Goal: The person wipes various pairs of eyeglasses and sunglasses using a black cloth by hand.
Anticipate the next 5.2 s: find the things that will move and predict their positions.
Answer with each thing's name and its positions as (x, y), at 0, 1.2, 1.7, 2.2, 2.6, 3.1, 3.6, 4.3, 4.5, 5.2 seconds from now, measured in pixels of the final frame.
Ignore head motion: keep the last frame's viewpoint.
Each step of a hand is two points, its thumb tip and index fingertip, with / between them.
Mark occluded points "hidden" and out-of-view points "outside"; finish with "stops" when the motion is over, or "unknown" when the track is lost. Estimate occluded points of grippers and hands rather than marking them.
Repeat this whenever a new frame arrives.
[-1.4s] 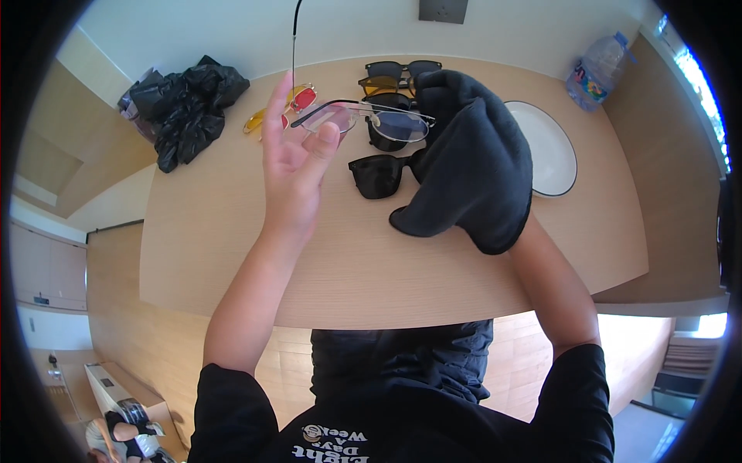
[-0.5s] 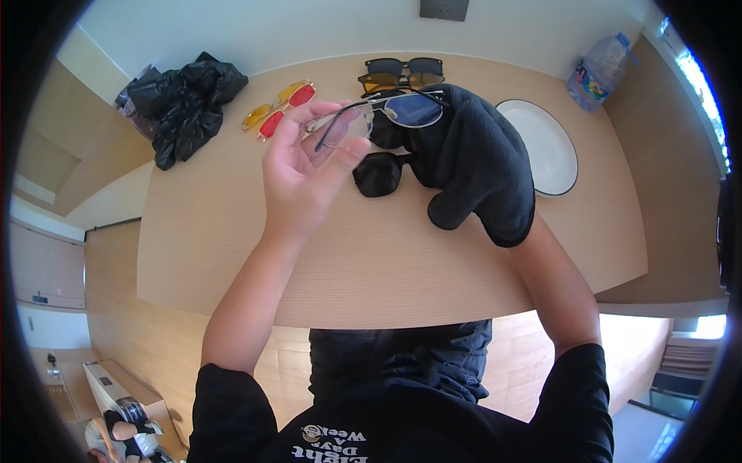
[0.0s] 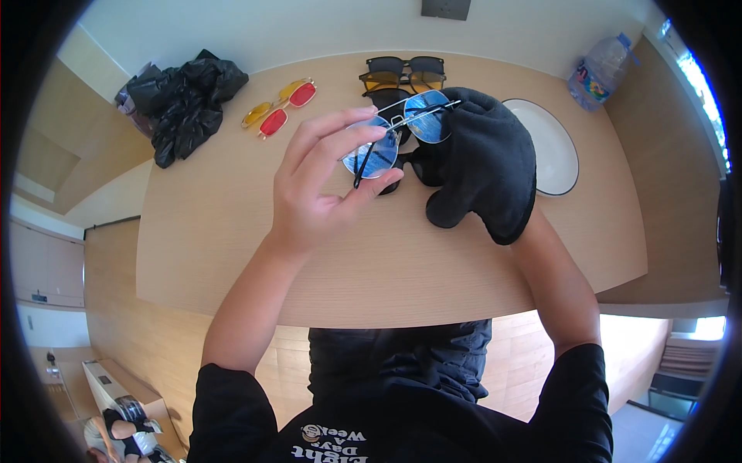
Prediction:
clear metal-frame eyeglasses: (397, 132) (217, 158) (387, 175) (383, 183) (399, 208) (326, 198) (229, 168) (222, 176) stops
red-lens sunglasses: (289, 109) (289, 109) (289, 109) (289, 109) (289, 109) (289, 109) (289, 109) (289, 104) (294, 104) (288, 86)
black cleaning cloth: (483, 162) (463, 169) (453, 185) (453, 191) (455, 192) (453, 184) (461, 176) (469, 154) (473, 153) (478, 151)
left hand: (392, 174)/(377, 129) (223, 181)/(247, 151) (386, 217)/(383, 118) (385, 218)/(390, 109) (354, 175)/(401, 146) (301, 203)/(299, 160) (233, 185)/(219, 154) (294, 115)/(287, 100) (295, 112)/(290, 99) (295, 78)/(310, 62)
right hand: (447, 175)/(445, 146) (419, 174)/(410, 143) (398, 166)/(385, 143) (407, 207)/(382, 173) (415, 198)/(392, 162) (426, 196)/(402, 166) (433, 201)/(408, 157) (426, 170)/(436, 86) (420, 181)/(434, 82) (436, 183)/(440, 109)

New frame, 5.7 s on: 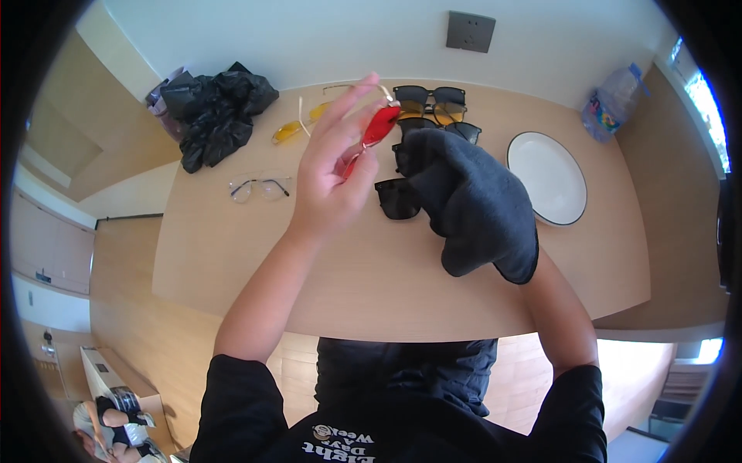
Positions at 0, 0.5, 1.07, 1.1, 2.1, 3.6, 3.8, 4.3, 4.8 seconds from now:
red-lens sunglasses: (365, 141) (402, 180) (431, 181) (430, 182) (448, 192) (446, 183) (440, 182) (424, 195) (425, 211)
black cleaning cloth: (478, 203) (468, 216) (476, 216) (477, 217) (487, 208) (487, 200) (491, 203) (504, 203) (498, 210)
left hand: (363, 141)/(372, 90) (386, 190)/(443, 140) (419, 191)/(442, 142) (419, 192)/(441, 141) (441, 206)/(443, 129) (416, 175)/(422, 225) (419, 177)/(410, 216) (391, 186)/(373, 204) (398, 200)/(390, 213)
right hand: (441, 235)/(417, 165) (429, 243)/(410, 193) (431, 219)/(434, 185) (431, 216)/(434, 183) (440, 214)/(440, 158) (449, 220)/(408, 153) (455, 226)/(421, 160) (467, 228)/(426, 177) (466, 226)/(446, 195)

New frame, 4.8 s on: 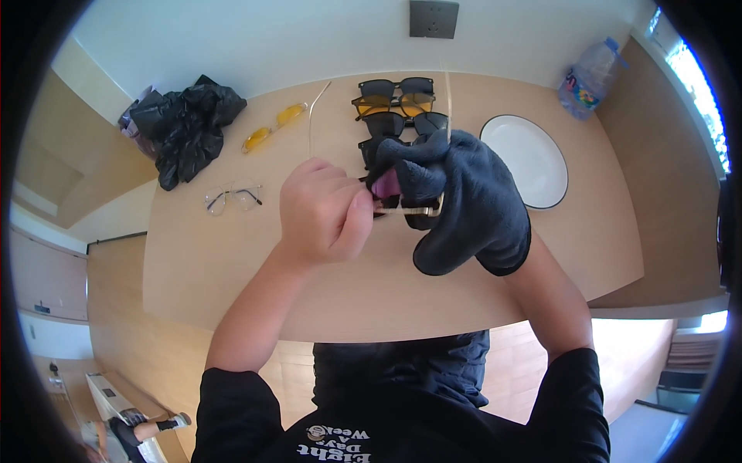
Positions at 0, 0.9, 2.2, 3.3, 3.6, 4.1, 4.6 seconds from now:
red-lens sunglasses: (385, 210) (356, 195) (379, 245) (344, 160) (401, 183) (418, 179) (408, 201)
black cleaning cloth: (470, 199) (440, 214) (499, 170) (456, 190) (441, 220) (450, 218) (453, 229)
left hand: (365, 198)/(359, 212) (339, 176)/(346, 202) (363, 232)/(356, 236) (328, 152)/(355, 133) (381, 180)/(384, 148) (399, 186)/(378, 149) (402, 303)/(393, 110)
right hand: (438, 218)/(410, 189) (403, 222)/(368, 176) (446, 186)/(445, 153) (415, 199)/(403, 167) (382, 193)/(388, 195) (406, 217)/(388, 176) (430, 263)/(407, 231)

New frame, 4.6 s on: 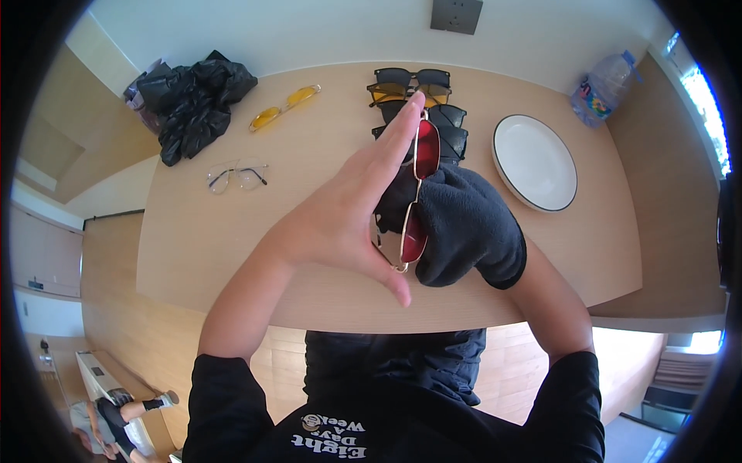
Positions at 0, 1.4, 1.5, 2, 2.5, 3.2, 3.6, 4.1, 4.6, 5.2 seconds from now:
red-lens sunglasses: (420, 191) (412, 199) (412, 193) (394, 154) (432, 156) (418, 163) (421, 157) (414, 149) (424, 170) (406, 163)
black cleaning cloth: (461, 223) (468, 186) (470, 187) (473, 195) (473, 207) (474, 190) (474, 191) (457, 182) (466, 191) (465, 182)
left hand: (406, 295)/(415, 97) (446, 240)/(429, 121) (443, 202)/(421, 124) (377, 169)/(372, 80) (427, 240)/(455, 182) (411, 174)/(415, 133) (399, 212)/(418, 150) (382, 148)/(409, 152) (404, 175)/(423, 192) (387, 140)/(394, 186)
right hand: (436, 257)/(415, 222) (426, 188)/(411, 167) (424, 190)/(418, 163) (430, 205)/(422, 150) (405, 227)/(397, 155) (420, 171)/(419, 144) (415, 199)/(430, 150) (467, 148)/(443, 133) (419, 187)/(435, 147) (423, 158)/(430, 126)

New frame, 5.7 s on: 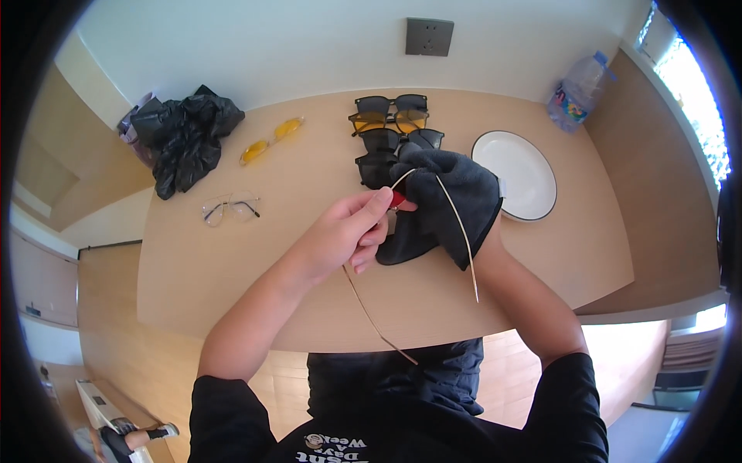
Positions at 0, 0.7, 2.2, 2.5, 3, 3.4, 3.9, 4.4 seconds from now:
red-lens sunglasses: (391, 197) (370, 181) (380, 176) (393, 187) (382, 194) (383, 192) (375, 180) (387, 203)
black cleaning cloth: (449, 206) (464, 197) (441, 192) (457, 198) (431, 197) (441, 196) (473, 202) (447, 205)
left hand: (388, 182)/(406, 220) (361, 162)/(386, 193) (369, 161)/(387, 192) (387, 178)/(408, 204) (370, 184)/(367, 223) (370, 181)/(379, 212) (363, 168)/(387, 195) (386, 199)/(403, 221)
right hand: (411, 175)/(408, 178) (430, 184)/(435, 153) (404, 168)/(413, 162) (439, 162)/(428, 151) (401, 176)/(403, 179) (419, 170)/(411, 163) (448, 179)/(436, 158) (414, 186)/(420, 177)

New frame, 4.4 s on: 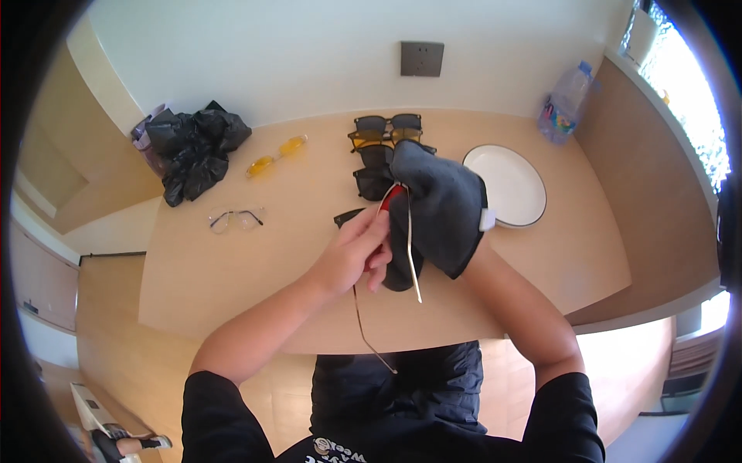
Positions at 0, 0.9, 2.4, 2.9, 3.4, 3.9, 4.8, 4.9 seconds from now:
red-lens sunglasses: (383, 211) (344, 186) (355, 179) (289, 163) (276, 200) (385, 235) (382, 217) (382, 214)
black cleaning cloth: (438, 211) (475, 224) (442, 218) (466, 212) (430, 224) (437, 221) stops
left hand: (382, 207)/(398, 229) (334, 166)/(369, 182) (351, 179)/(353, 174) (279, 156)/(305, 153) (281, 184)/(276, 175) (383, 231)/(384, 226) (384, 210)/(381, 207) (387, 214)/(383, 210)
right hand: (407, 193)/(412, 185) (448, 200)/(443, 151) (408, 232)/(397, 211) (445, 241)/(459, 201) (411, 242)/(398, 232) (413, 253)/(396, 227) (412, 249)/(395, 218) (409, 247)/(407, 225)

